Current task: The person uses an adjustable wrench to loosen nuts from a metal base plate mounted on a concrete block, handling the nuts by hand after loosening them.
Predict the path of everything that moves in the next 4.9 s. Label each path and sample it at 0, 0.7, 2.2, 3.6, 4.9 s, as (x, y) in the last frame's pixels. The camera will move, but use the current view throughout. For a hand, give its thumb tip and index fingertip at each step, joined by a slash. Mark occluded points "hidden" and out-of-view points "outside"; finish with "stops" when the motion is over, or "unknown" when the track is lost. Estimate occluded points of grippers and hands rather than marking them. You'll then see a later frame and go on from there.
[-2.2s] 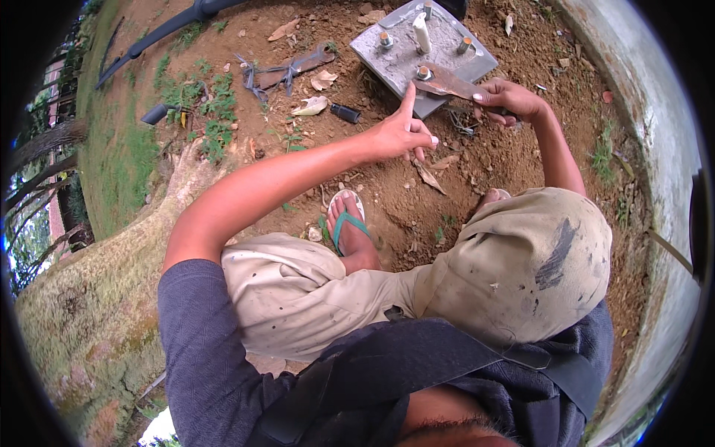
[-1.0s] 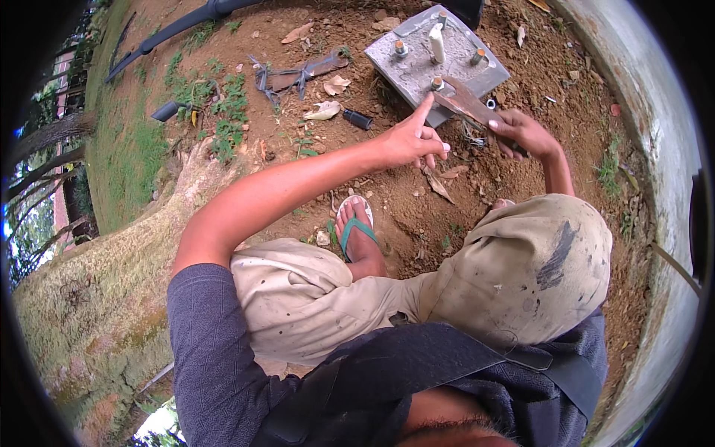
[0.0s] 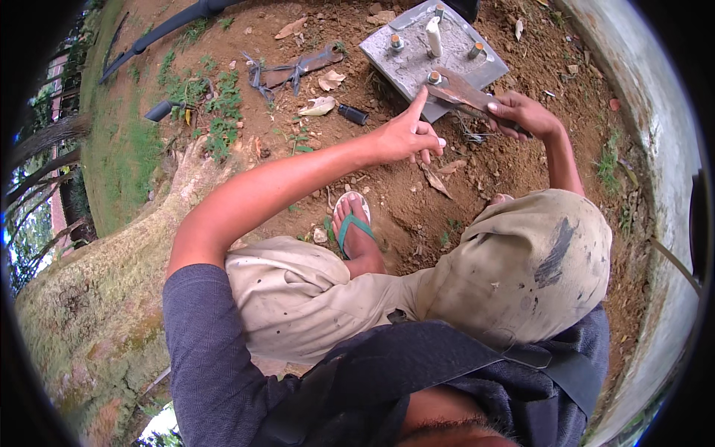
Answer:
rusty flat wrench with white string: (474, 101) (444, 125) (479, 115) (441, 135) (474, 139)
left hand: (444, 144)/(419, 90) (432, 122)/(414, 76) (446, 148)/(429, 95) (431, 130)/(416, 91) (437, 89)/(435, 72)
right hand: (491, 104)/(497, 127) (444, 132)/(433, 145) (488, 130)/(489, 147) (436, 149)/(425, 150) (482, 153)/(476, 170)

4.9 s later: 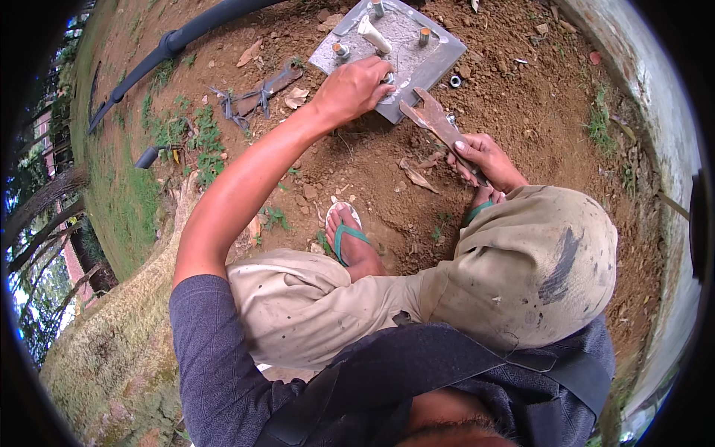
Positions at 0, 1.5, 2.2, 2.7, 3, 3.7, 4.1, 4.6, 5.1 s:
rusty flat wrench with white string: (445, 130) (427, 117) (408, 122) (421, 106) (445, 87) (406, 122) (436, 96) (398, 125) (428, 102)
left hand: (394, 87)/(390, 69) (351, 99)/(357, 101) (359, 81)/(362, 79) (362, 80)/(366, 77) (367, 90)/(372, 90) (366, 90)/(376, 98) (384, 94)/(393, 97) (362, 87)/(369, 92) (380, 92)/(388, 97)
right hand: (455, 142)/(454, 161) (432, 135)/(423, 146) (415, 138)/(409, 153) (433, 112)/(436, 129) (461, 90)/(471, 111) (412, 137)/(409, 152) (452, 101)/(461, 122) (399, 144)/(388, 150) (445, 105)/(450, 129)

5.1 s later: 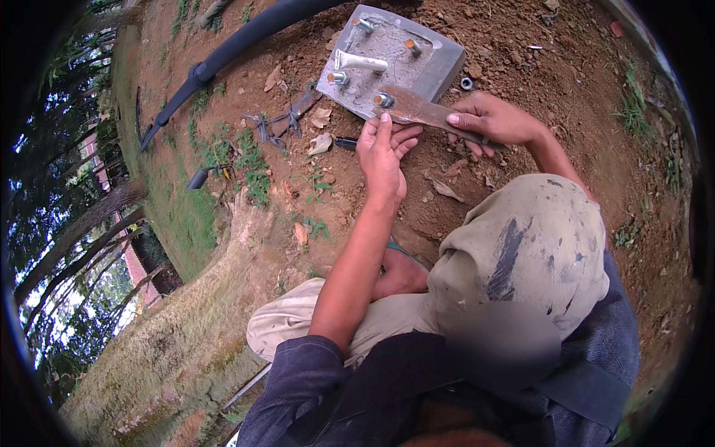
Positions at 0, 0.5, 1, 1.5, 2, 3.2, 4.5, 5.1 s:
rusty flat wrench with white string: (431, 115) (394, 149) (390, 146) (385, 151) (403, 144) (413, 141) (427, 114) (395, 143)
left hand: (383, 112)/(394, 114) (365, 107)/(373, 112) (365, 106)/(373, 109) (364, 111)/(372, 117) (370, 109)/(378, 115) (379, 112)/(384, 114) (393, 115)/(406, 117) (371, 113)/(381, 115)
right hand: (448, 117)/(460, 140) (396, 171)/(392, 173) (392, 172)/(387, 173) (383, 181)/(382, 181) (402, 162)/(402, 171) (414, 151)/(414, 163) (444, 123)/(455, 139) (397, 175)/(396, 176)

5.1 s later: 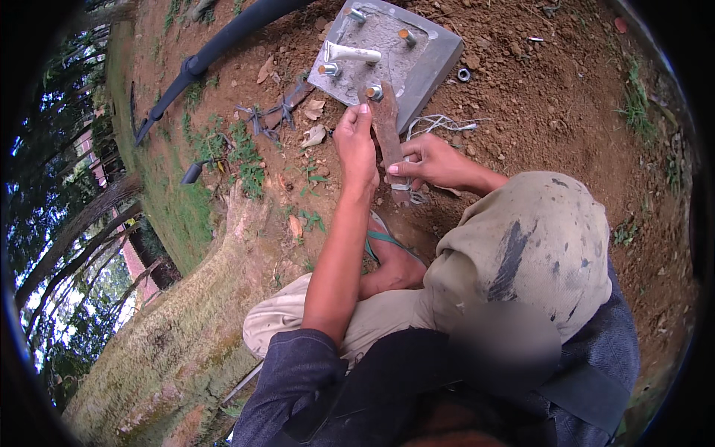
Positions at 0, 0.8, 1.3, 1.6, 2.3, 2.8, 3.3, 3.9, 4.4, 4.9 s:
rusty flat wrench with white string: (388, 136) (399, 141) (428, 104) (427, 129) (389, 138) (452, 109) (486, 120) stops
left hand: (363, 107)/(374, 109) (371, 116)/(385, 116) (395, 111)/(411, 115) (390, 116)/(407, 123) (365, 111)/(380, 120) (365, 103)/(359, 97) (383, 96)/(378, 83) (386, 98)/(369, 86) stops
right hand: (390, 170)/(389, 170) (410, 176)/(409, 177) (452, 120)/(452, 131) (443, 157)/(441, 157) (393, 175)/(391, 168) (480, 117)/(489, 128) (501, 140)/(505, 151) stops

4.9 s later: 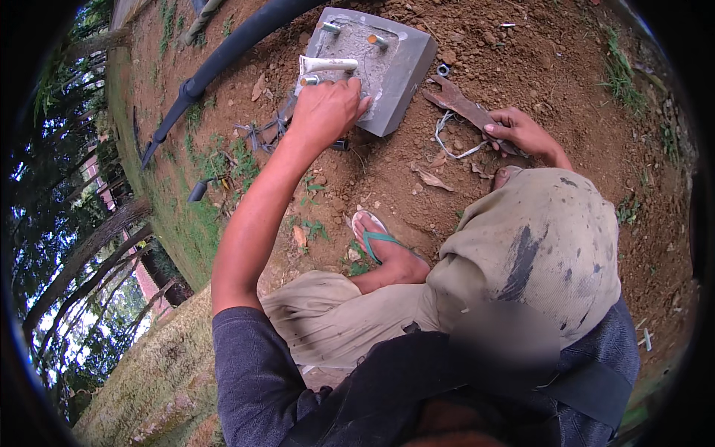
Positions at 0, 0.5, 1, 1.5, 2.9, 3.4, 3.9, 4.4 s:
rusty flat wrench with white string: (471, 113) (447, 140) (376, 148) (386, 142) (366, 143) (413, 96) (379, 141) (411, 110)
left hand: (369, 97)/(346, 95) (355, 112)/(354, 125) (348, 126)/(371, 132) (352, 123)/(374, 127) (340, 116)/(356, 130) (365, 116)/(389, 117) (357, 121)/(353, 117) (374, 120)/(371, 117)
right hand: (486, 128)/(490, 137) (442, 178)/(431, 170) (383, 189)/(376, 178) (397, 181)/(392, 176) (363, 182)/(366, 177) (441, 103)/(451, 114) (390, 184)/(379, 166) (434, 122)/(444, 129)

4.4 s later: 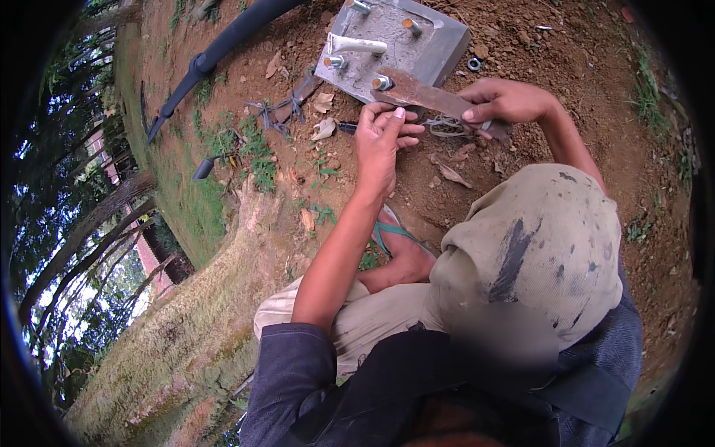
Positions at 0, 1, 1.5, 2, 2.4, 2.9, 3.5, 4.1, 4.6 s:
rusty flat wrench with white string: (438, 102) (402, 142) (398, 110) (424, 113) (427, 101) (390, 130) (378, 126) (365, 118) (444, 92)
silver hex nut: (384, 83) (384, 86) hidden hidden hidden (401, 81) (398, 82) (393, 80) (401, 79)
left hand: (399, 108)/(395, 105) (377, 113)/(389, 116) (378, 84)/(377, 84) (399, 88)/(389, 83) (405, 77)/(400, 74) (403, 78)/(405, 76) (384, 75)/(393, 71) (371, 80)/(376, 72) (356, 84)/(373, 91)
right hand: (462, 117)/(471, 125) (413, 183)/(405, 175) (401, 157)/(391, 149) (434, 148)/(429, 137) (435, 128)/(432, 125) (377, 142)/(378, 133) (360, 135)/(364, 127) (349, 122)/(354, 115) (453, 102)/(458, 119)

